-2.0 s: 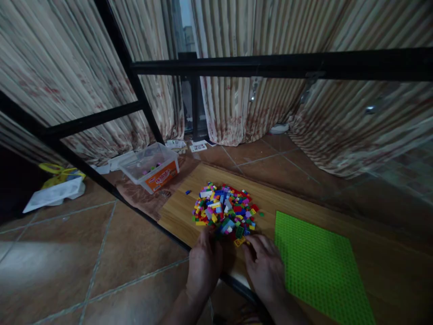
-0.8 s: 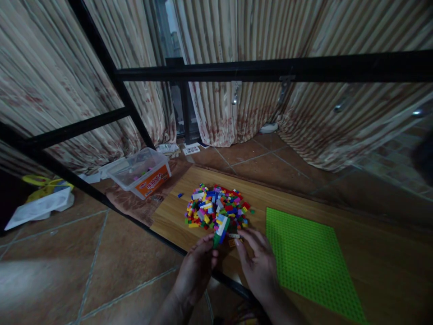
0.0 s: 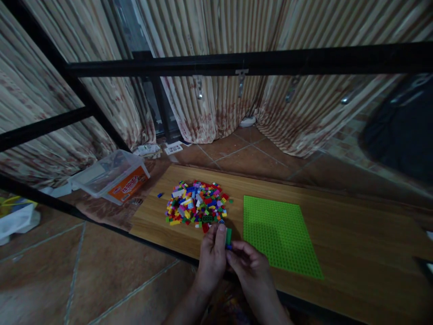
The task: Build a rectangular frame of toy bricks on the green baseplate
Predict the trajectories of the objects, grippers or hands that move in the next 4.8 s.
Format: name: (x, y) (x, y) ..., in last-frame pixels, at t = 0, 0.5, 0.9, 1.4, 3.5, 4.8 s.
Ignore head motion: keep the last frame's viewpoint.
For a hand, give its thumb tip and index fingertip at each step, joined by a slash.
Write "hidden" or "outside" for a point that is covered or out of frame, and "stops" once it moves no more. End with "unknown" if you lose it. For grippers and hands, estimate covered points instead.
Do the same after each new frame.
green and white brick cluster: (227, 237) (229, 236) (235, 239) (242, 250) (300, 256) (208, 233)
small blue brick: (230, 247) (238, 245) (248, 246) hidden hidden (239, 222)
left hand: (226, 225)/(228, 237) (224, 228)/(228, 235) (231, 227)/(235, 237) (241, 236)/(242, 250) (308, 245)/(293, 248) (205, 208)/(210, 217)
right hand: (225, 252)/(226, 248) (234, 250)/(236, 246) (250, 245)/(246, 241) (248, 241)/(246, 245) (297, 255)/(289, 253) (224, 219)/(226, 222)

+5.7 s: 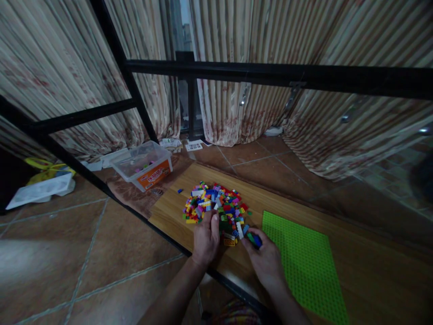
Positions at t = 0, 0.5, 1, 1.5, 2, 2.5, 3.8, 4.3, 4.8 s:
small blue brick: (257, 241) (255, 240) (252, 239) (255, 242) (255, 241) (233, 218) hidden hidden hidden
left hand: (217, 216)/(219, 213) (208, 221)/(210, 214) (210, 240)/(213, 229) (227, 211)/(227, 197) (230, 216)/(232, 209) (235, 223)/(232, 216) (244, 233)/(241, 219) (241, 221)/(241, 223) (238, 220)/(239, 217)
right hand: (244, 236)/(246, 231) (247, 243)/(250, 231) (256, 236)/(252, 231) (259, 237)/(257, 233) (257, 225)/(251, 226) (240, 222)/(233, 218) (250, 221)/(245, 231) (247, 225)/(241, 231) (244, 221)/(238, 226)

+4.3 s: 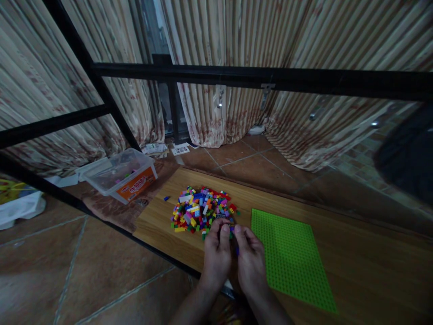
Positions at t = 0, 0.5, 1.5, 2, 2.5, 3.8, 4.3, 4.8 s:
left hand: (229, 224)/(230, 226) (226, 224)/(228, 220) (215, 217)/(218, 209) (214, 218)/(210, 205) (247, 241)/(247, 231) (248, 252)/(252, 245) (200, 232)/(203, 220) (186, 224)/(187, 215)
right hand: (235, 227)/(230, 234) (233, 223)/(227, 229) (219, 211)/(218, 216) (238, 208)/(232, 211) (283, 235)/(280, 229) unknown

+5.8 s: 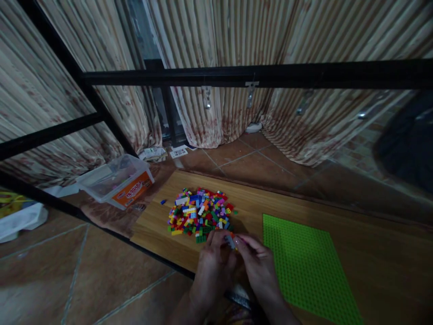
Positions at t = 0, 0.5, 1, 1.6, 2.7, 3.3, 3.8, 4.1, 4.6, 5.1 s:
small blue brick: hidden hidden hidden hidden hidden (253, 237) (303, 245) (309, 248) stops
grey brick: (229, 240) (216, 238) (225, 247) (203, 244) (229, 261) (228, 257) (277, 247) (284, 238) (287, 236) (289, 238)
small yellow brick: (214, 233) (225, 241) (234, 249) (239, 231) (235, 222) stops
small orange brick: (234, 239) (232, 242) (229, 245) (210, 243) (239, 254) (239, 230) stops
left hand: (230, 249)/(233, 238) (219, 245)/(218, 232) (231, 254)/(227, 242) (208, 248)/(210, 241) (228, 251)/(230, 259) (237, 260)/(231, 263) (280, 257)/(283, 244) (282, 248)/(290, 236) (284, 239)/(292, 241) (285, 238)/(292, 243)
right hand: (237, 238)/(232, 237) (233, 227)/(230, 222) (235, 255)/(230, 247) (241, 231)/(238, 233) (238, 257)/(235, 251) (249, 240)/(247, 230) (304, 250)/(300, 238) (308, 253)/(305, 238) (313, 252)/(305, 242) (315, 251)/(307, 242)

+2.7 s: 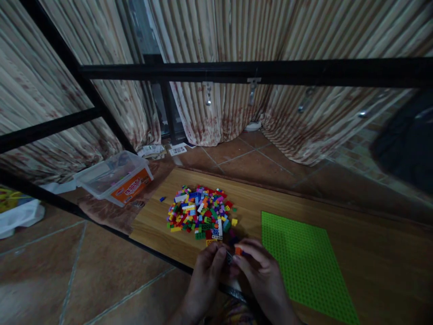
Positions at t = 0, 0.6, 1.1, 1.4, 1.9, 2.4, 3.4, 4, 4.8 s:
small blue brick: hidden (252, 234) (301, 242) (307, 245) (309, 246) (310, 245) (309, 245) (307, 245) (303, 246)
grey brick: (229, 257) (228, 254) (278, 244) (286, 236) (292, 233) (293, 236) (289, 233) (288, 234) (289, 238)
small orange brick: (238, 251) (238, 227) stops
left hand: (227, 248)/(230, 255) (237, 257)/(230, 260) (278, 253)/(281, 241) (280, 245)/(288, 233) (282, 237)/(290, 238) (283, 236)/(291, 240) (284, 233)/(281, 240) (284, 234)/(284, 238) (267, 241)/(270, 228)
right hand: (237, 254)/(234, 248) (248, 237)/(246, 228) (302, 247)/(298, 235) (306, 250)/(303, 235) (311, 248)/(303, 239) (312, 248)/(305, 239) (310, 248)/(305, 241) (308, 248)/(303, 241) (305, 251)/(301, 242)

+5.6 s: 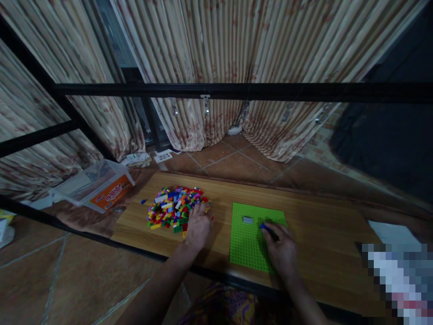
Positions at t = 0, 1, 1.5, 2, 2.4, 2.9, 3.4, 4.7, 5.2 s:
small orange brick: hidden (256, 235) (258, 223) (255, 223) (255, 225) (254, 225) hidden (256, 222) (256, 222)
left hand: (211, 219)/(214, 219) (246, 236)/(248, 232) (248, 251)/(249, 237) (250, 252)/(249, 232) (254, 243)/(249, 222) (254, 240)/(250, 223) (252, 239)/(250, 224) (255, 238)/(257, 226) (255, 239)/(259, 224)
right hand: (264, 230)/(263, 225) (259, 239)/(255, 233) (259, 225)/(257, 223) (255, 224)/(253, 224) (255, 224)/(253, 225) (256, 225)/(252, 225) (256, 223)/(253, 220) (264, 226)/(259, 224) (265, 226)/(259, 225)

